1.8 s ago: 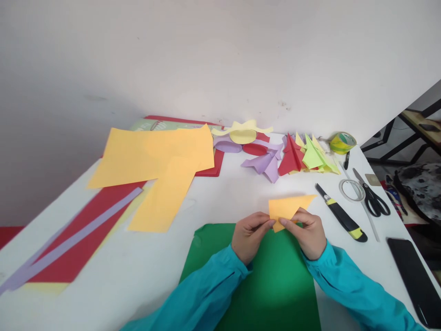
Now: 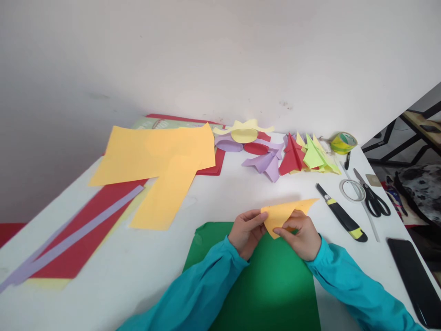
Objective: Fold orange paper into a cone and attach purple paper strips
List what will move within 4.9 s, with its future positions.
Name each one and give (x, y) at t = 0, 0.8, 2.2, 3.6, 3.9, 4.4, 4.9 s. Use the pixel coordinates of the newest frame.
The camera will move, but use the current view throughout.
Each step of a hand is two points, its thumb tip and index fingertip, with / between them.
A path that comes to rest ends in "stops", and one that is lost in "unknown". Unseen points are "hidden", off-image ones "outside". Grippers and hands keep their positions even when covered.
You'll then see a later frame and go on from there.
orange paper cone: (283, 214) (282, 207) (280, 210) (280, 233) (278, 247) (277, 265) (268, 264)
left hand: (270, 215)/(270, 214) (266, 211)/(265, 207) (263, 208)/(258, 213) (266, 217)/(266, 219) (266, 219)/(269, 219) (270, 220)/(269, 217) (268, 220)/(271, 213)
right hand: (272, 228)/(276, 236) (277, 225)/(277, 230) (278, 226)/(276, 231) (292, 217)/(289, 225) (294, 218)/(291, 225) (291, 222)/(293, 231) (288, 222)/(290, 236)

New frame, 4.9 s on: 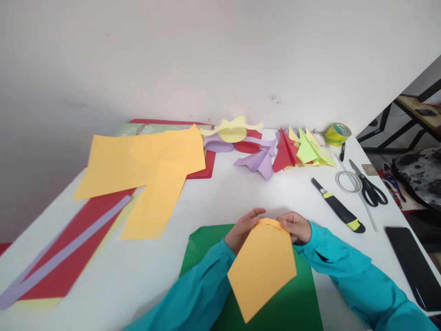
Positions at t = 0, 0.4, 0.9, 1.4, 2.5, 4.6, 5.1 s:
orange paper cone: (263, 265) (276, 264) (288, 281) (291, 280) (287, 271) (287, 148) (292, 150)
left hand: (261, 220)/(264, 213) (265, 224)/(267, 217) (274, 232)/(272, 225) (274, 231)/(271, 224) (271, 224)/(263, 224) unknown
right hand: (281, 220)/(285, 234) (279, 216)/(280, 233) (276, 227)/(279, 236) (276, 227)/(279, 237) (276, 223)/(277, 236) (276, 184)/(267, 197) (280, 174)/(278, 199)

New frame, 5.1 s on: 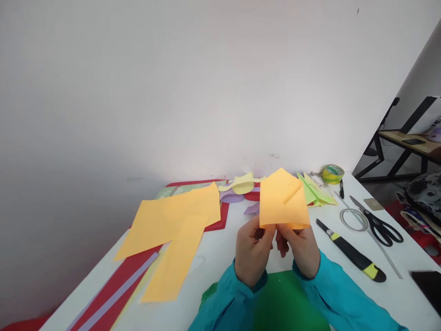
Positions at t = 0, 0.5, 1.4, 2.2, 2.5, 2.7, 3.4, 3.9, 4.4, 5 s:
orange paper cone: (283, 201) (284, 207) (285, 213) (277, 207) (276, 210) (276, 214) (276, 208) (277, 206) (284, 202) (283, 198)
left hand: (276, 224)/(276, 235) (275, 225)/(277, 247) (282, 234)/(282, 255) (279, 228)/(278, 244) (278, 227)/(275, 245) (284, 228)/(284, 247) (283, 233)/(284, 250) (280, 235)/(280, 251) (280, 237)/(282, 255) (280, 234)/(282, 250)
right hand: (277, 221)/(278, 243) (276, 227)/(278, 255) (286, 231)/(288, 257) (286, 224)/(290, 248) (288, 224)/(290, 243) (290, 224)/(291, 247) (286, 224)/(289, 249) (288, 227)/(290, 252) (286, 228)/(289, 247) (288, 227)/(290, 250)

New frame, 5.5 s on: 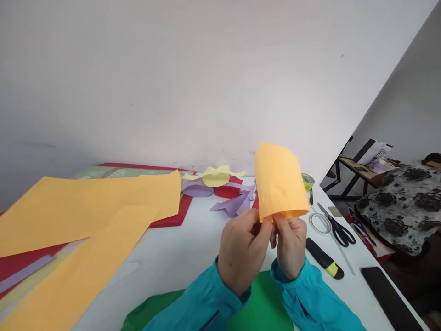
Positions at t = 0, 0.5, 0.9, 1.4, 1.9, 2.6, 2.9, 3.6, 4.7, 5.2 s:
orange paper cone: (280, 182) (283, 183) (279, 182) (281, 184) (279, 182) (275, 185) (274, 185) (274, 190) (273, 189) (272, 186)
left hand: (267, 218)/(267, 237) (264, 217)/(264, 236) (263, 216)/(262, 236) (268, 218)/(268, 237) (267, 218)/(266, 240) (268, 222)/(269, 242) (263, 218)/(263, 237) (263, 222)/(262, 248) (257, 219)/(260, 244) (256, 219)/(260, 240)
right hand: (275, 212)/(272, 241) (272, 213)/(272, 245) (275, 215)/(272, 242) (274, 213)/(273, 244) (275, 216)/(272, 247) (277, 219)/(273, 248) (285, 214)/(275, 235) (275, 220)/(271, 244) (267, 224)/(264, 239) (271, 220)/(269, 242)

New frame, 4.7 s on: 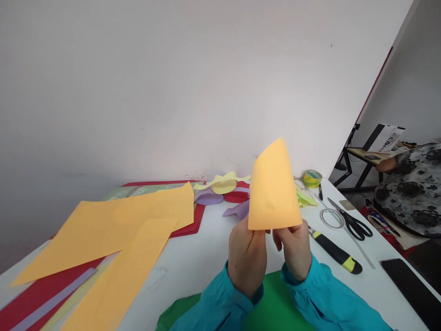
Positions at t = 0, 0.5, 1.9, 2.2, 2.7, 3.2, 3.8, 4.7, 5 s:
orange paper cone: (274, 189) (273, 187) (277, 192) (275, 192) (277, 192) (279, 191) (279, 192) (285, 195) (284, 195)
left hand: (261, 221)/(266, 244) (260, 221)/(265, 240) (265, 219)/(269, 235) (267, 218)/(268, 236) (267, 219)/(267, 235) (267, 217)/(267, 235) (265, 216)/(267, 233) (270, 219)/(274, 237) (268, 222)/(272, 239)
right hand: (272, 224)/(270, 238) (276, 220)/(276, 241) (277, 219)/(279, 243) (277, 218)/(278, 246) (279, 214)/(280, 240) (275, 216)/(276, 238) (278, 212)/(276, 234) (277, 216)/(275, 240) (285, 213)/(280, 246)

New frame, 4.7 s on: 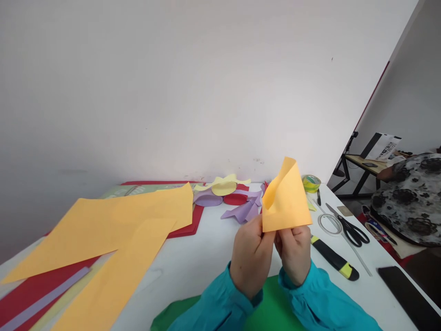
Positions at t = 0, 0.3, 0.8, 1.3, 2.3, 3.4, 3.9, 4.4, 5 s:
orange paper cone: (285, 199) (285, 198) (285, 200) (282, 200) (285, 201) (281, 202) (276, 200) (273, 200) (271, 203)
left hand: (271, 221)/(274, 239) (269, 224)/(272, 241) (270, 223)/(272, 240) (269, 224)/(272, 238) (271, 227)/(273, 240) (271, 224)/(272, 240) (265, 222)/(265, 238) (266, 223)/(267, 235) (270, 226)/(269, 243)

